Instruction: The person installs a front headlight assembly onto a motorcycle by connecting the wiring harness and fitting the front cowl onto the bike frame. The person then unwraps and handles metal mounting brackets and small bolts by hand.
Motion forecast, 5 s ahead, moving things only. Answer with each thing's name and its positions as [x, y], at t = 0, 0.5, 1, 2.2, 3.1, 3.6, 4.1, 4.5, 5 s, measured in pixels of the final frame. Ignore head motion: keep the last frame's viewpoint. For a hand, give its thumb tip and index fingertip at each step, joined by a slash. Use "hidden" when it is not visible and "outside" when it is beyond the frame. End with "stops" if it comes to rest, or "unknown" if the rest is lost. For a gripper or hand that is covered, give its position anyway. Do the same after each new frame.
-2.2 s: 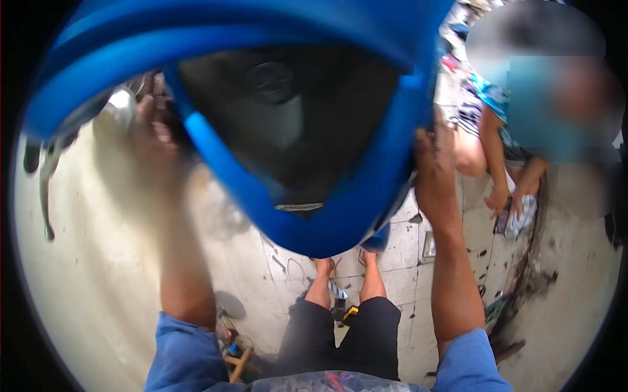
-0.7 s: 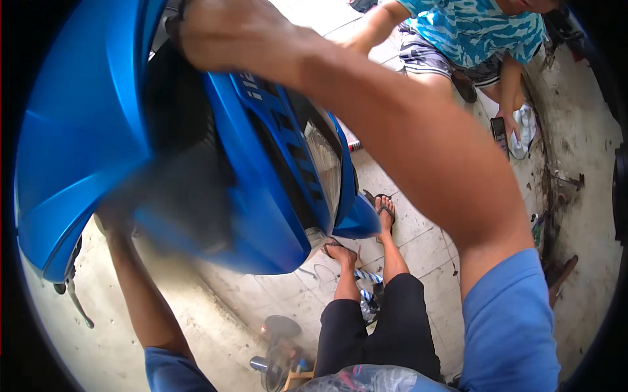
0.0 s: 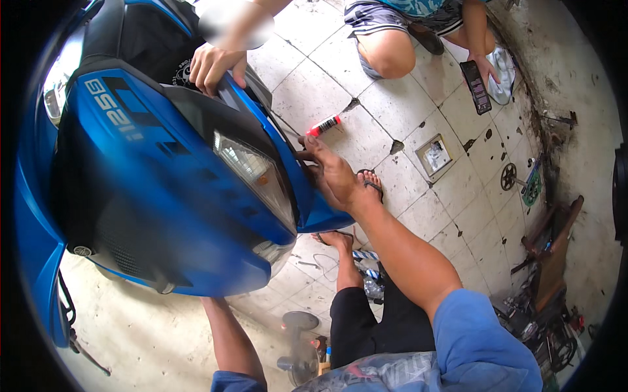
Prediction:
blue front cowl with headlight: [186, 201] [181, 193] [198, 196] [208, 249] [211, 219] [213, 204] [203, 206] [221, 217] [221, 217]
left hand: [154, 266]/[159, 241] [147, 273]/[156, 245] [122, 275]/[120, 257] [97, 264]/[95, 256] unknown
right hand: [306, 140]/[291, 147] [280, 133]/[296, 110] [163, 123]/[171, 97] [109, 99]/[102, 87] [237, 103]/[231, 97] [288, 152]/[271, 159] [284, 158]/[265, 166] [378, 272]/[383, 263] [411, 354]/[419, 353]

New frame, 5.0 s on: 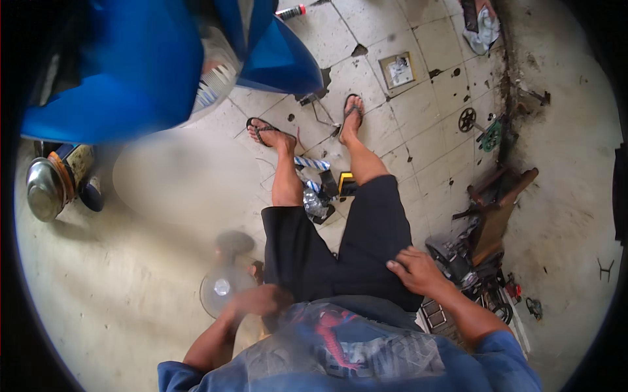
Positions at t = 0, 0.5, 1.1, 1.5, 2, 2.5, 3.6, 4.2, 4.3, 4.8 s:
black bent metal mounting bracket: [319, 110] [319, 110] [329, 86] [373, 56] [375, 67] stops
clear plastic wrapper: [319, 110] [319, 110] [325, 82] [373, 55] [374, 67] stops
round metal brake discs: [175, 160] [175, 160] [175, 160] [175, 160] [175, 160] [213, 137] [316, 160] stops
left hand: [284, 311]/[285, 310] [355, 222]/[349, 225] [336, 93]/[332, 94] [364, 72]/[359, 68] [185, 148]/[182, 155] [217, 135]/[215, 140] [317, 171]/[306, 173] [288, 277]/[288, 266] [308, 254]/[307, 244] [324, 141]/[320, 132]
right hand: [389, 265]/[398, 266] [416, 188]/[416, 191] [361, 92]/[365, 91] [354, 99]/[357, 94] [358, 92]/[361, 88] [369, 96]/[377, 95] [404, 182]/[403, 179] [389, 282]/[394, 280] [397, 278]/[402, 277] [334, 137]/[334, 140]

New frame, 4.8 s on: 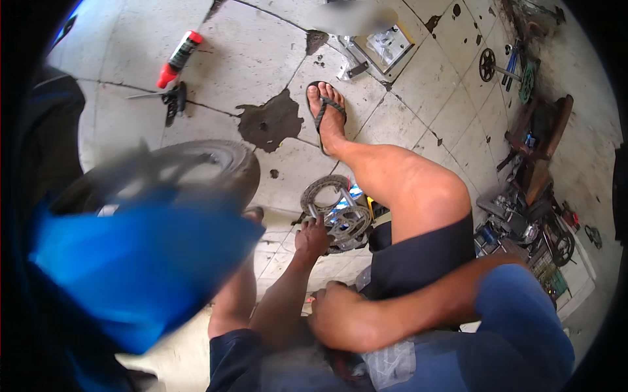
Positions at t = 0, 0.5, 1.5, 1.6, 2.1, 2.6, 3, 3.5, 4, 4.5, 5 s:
black bent metal mounting bracket: [348, 54] [348, 54] [448, 213] [432, 351] [324, 374] [300, 353] [275, 322] [279, 336] [282, 361] [305, 379] outside
clear plastic wrapper: [346, 57] [346, 57] [445, 152] [447, 320] [322, 351] [295, 333] [270, 298] [274, 307] [255, 307] [240, 333] [238, 341]
left hand: [331, 233]/[321, 220] [324, 192]/[324, 185] [351, 332]/[343, 322] [365, 353]/[350, 347] [322, 371]/[323, 362] [277, 348]/[284, 342] [272, 339]/[273, 332] [254, 343]/[261, 334] [232, 338]/[239, 336] [282, 352]/[272, 338] [266, 347]/[272, 342]
right hand: [332, 333]/[335, 326] [322, 253]/[320, 234] [438, 204]/[441, 197] [443, 306]/[448, 306] [332, 366]/[327, 371] [312, 347]/[310, 348] [260, 303]/[260, 295] [278, 314]/[268, 311] [308, 358]/[307, 349] [368, 379]/[358, 375] [454, 375]/[436, 373]

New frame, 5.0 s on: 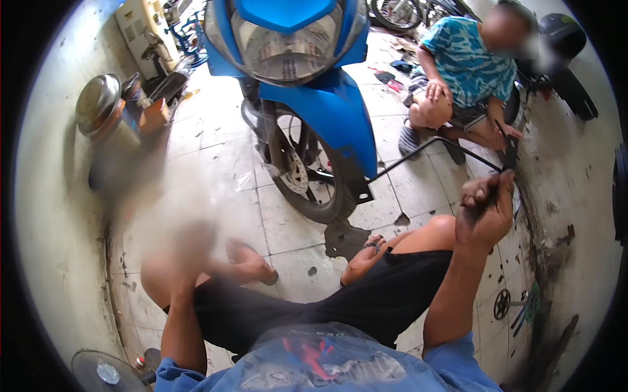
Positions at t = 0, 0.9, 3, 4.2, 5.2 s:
black bent metal mounting bracket: [437, 140] [307, 200] [314, 67] [295, 63] [322, 59]
clear plastic wrapper: [221, 186] hidden [292, 211] stops
left hand: [216, 222]/[215, 238] [294, 208]/[312, 214] [263, 57]/[268, 60] [249, 57]/[257, 58] [254, 51]/[267, 52]
right hand: [512, 178]/[496, 185] [320, 149]/[297, 173] [382, 73]/[370, 70] [379, 72]/[371, 67] [395, 70]/[390, 61]

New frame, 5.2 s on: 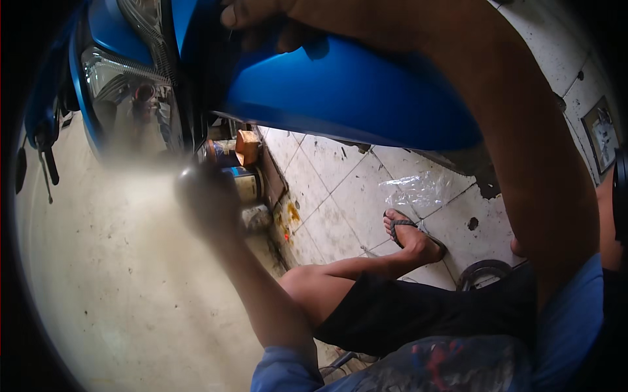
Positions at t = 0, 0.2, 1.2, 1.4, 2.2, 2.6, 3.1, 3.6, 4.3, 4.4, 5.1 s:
black bent metal mounting bracket: [201, 132] [199, 133] [202, 176] [214, 149] [218, 180] [202, 196] [204, 214] [209, 162] [202, 173] [202, 174] [205, 181]
front wheel with blue fender: [363, 103] [363, 103] [363, 103] [363, 103] [363, 103] [363, 103] [363, 103] [362, 136] [317, 168] [310, 169] [306, 175]
left hand: [186, 176]/[193, 158] [172, 180]/[191, 156] [179, 209]/[183, 190] [194, 202]/[201, 193] [214, 178]/[224, 166] [200, 195]/[207, 186] [199, 190]/[204, 176] [199, 189]/[201, 176] [194, 194]/[196, 186] [195, 195]/[196, 187] [199, 197]/[200, 187]
right hand: [234, 6]/outside [233, 5]/outside [238, 63]/[199, 24] [223, 88]/[208, 36] [236, 71]/[228, 40] [247, 109]/[199, 81] [239, 204]/[147, 168] [373, 99]/[341, 76] [298, 237]/[322, 154] [298, 235]/[325, 157] [296, 247]/[312, 183]

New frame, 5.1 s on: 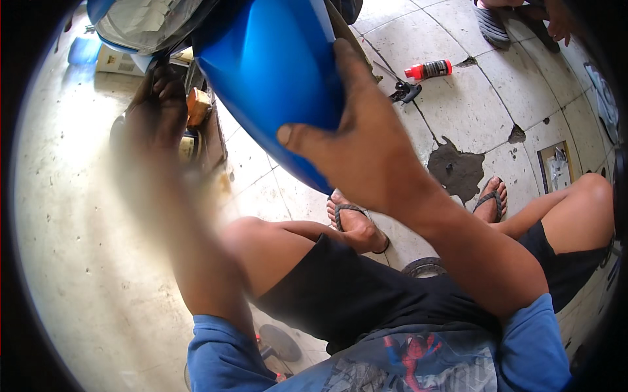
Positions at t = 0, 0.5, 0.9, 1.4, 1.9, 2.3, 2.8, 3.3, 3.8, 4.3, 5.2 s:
black bent metal mounting bracket: [172, 51] [142, 93] [123, 130] [169, 228] [175, 185] hidden hidden hidden [222, 201] [382, 280] [560, 325]
front wheel with blue fender: [285, 93] [347, 99] [341, 61] stops
T-handle hex wrench: hidden hidden hidden [402, 80] [423, 82] [438, 90] stops
left hand: [152, 71]/[162, 56] [158, 80]/[168, 70] [171, 92]/[189, 95] [170, 130]/[187, 157] [180, 114]/[192, 127] unknown
right hand: [291, 125]/[342, 53] [357, 53]/[367, 39] [442, 36]/[429, 34] [427, 90]/[418, 86] [415, 82]/[419, 82] [410, 79]/[413, 78] [409, 76]/[405, 73] [410, 74]/[409, 69] [489, 109]/[489, 106] [588, 149]/[588, 143] [471, 304]/[465, 302]

